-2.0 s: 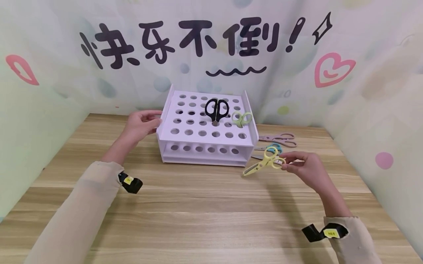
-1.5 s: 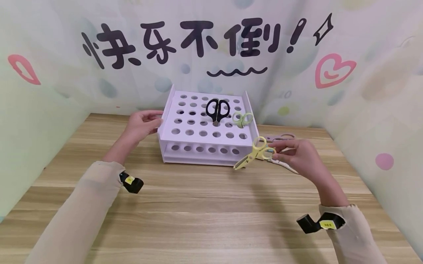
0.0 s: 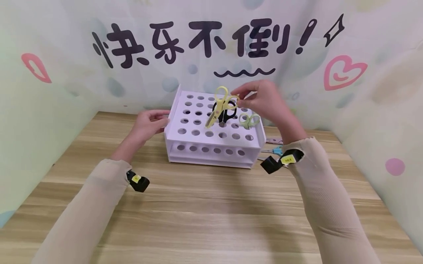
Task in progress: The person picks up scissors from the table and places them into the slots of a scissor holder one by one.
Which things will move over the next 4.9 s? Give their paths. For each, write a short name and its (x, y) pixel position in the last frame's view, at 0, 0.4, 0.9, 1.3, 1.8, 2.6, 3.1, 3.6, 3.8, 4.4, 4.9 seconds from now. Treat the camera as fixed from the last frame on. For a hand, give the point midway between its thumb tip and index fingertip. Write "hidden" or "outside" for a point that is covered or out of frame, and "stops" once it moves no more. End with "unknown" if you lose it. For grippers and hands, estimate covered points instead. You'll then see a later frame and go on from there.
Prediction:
yellow scissors: (220, 106) (210, 102) (203, 105) (200, 109) (197, 114) (197, 118) stops
right hand: (234, 100) (222, 94) (212, 96) (207, 101) (204, 109) (203, 113) (206, 114) (221, 117) (231, 118) (266, 125) (285, 140)

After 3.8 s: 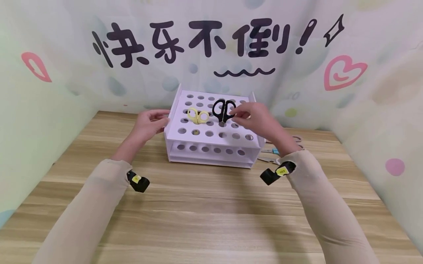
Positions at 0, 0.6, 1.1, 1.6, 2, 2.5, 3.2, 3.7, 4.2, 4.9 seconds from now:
large white scissors: (275, 161) (275, 161) (275, 161) (275, 161) (275, 161) (275, 161) (296, 164) (296, 164) (299, 165) (305, 160)
right hand: (231, 118) (266, 125) (285, 140) (298, 154) (305, 164) (308, 170) (305, 171) (305, 171) (307, 172) (312, 164)

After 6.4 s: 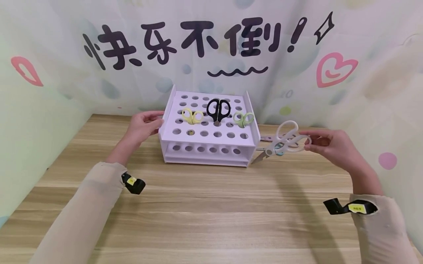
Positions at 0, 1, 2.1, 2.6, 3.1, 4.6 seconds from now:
large white scissors: (282, 143) (275, 123) (269, 102) (267, 105) (259, 112) (249, 118)
right hand: (301, 141) (296, 116) (292, 89) (287, 94) (273, 101) (261, 108)

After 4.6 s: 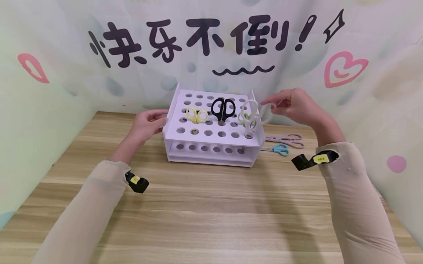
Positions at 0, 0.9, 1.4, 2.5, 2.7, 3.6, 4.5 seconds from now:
right hand: (267, 108) (266, 109) (267, 106) (289, 121) (291, 128) (288, 149) (284, 151)

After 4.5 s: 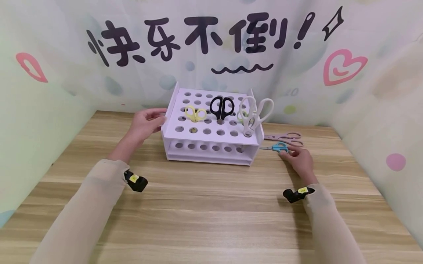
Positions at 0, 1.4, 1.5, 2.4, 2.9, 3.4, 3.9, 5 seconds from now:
blue scissors: (276, 147) (282, 146) (283, 146) (284, 140) (282, 137) (280, 135) (278, 131) (234, 112)
right hand: (283, 150) (290, 146) (291, 145) (293, 137) (291, 131) (286, 129) (286, 124) (242, 104)

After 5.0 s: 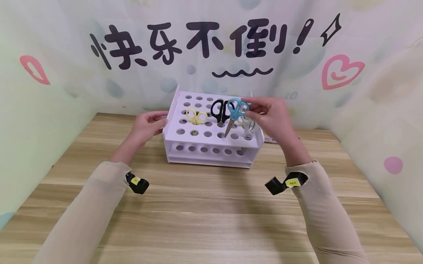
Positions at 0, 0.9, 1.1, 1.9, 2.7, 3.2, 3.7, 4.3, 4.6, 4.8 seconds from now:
blue scissors: (235, 114) (225, 124) (224, 127) (222, 129) stops
right hand: (243, 107) (230, 122) (228, 125) (227, 126) (226, 128) (228, 128) (236, 131) (258, 131) (272, 131) (280, 134)

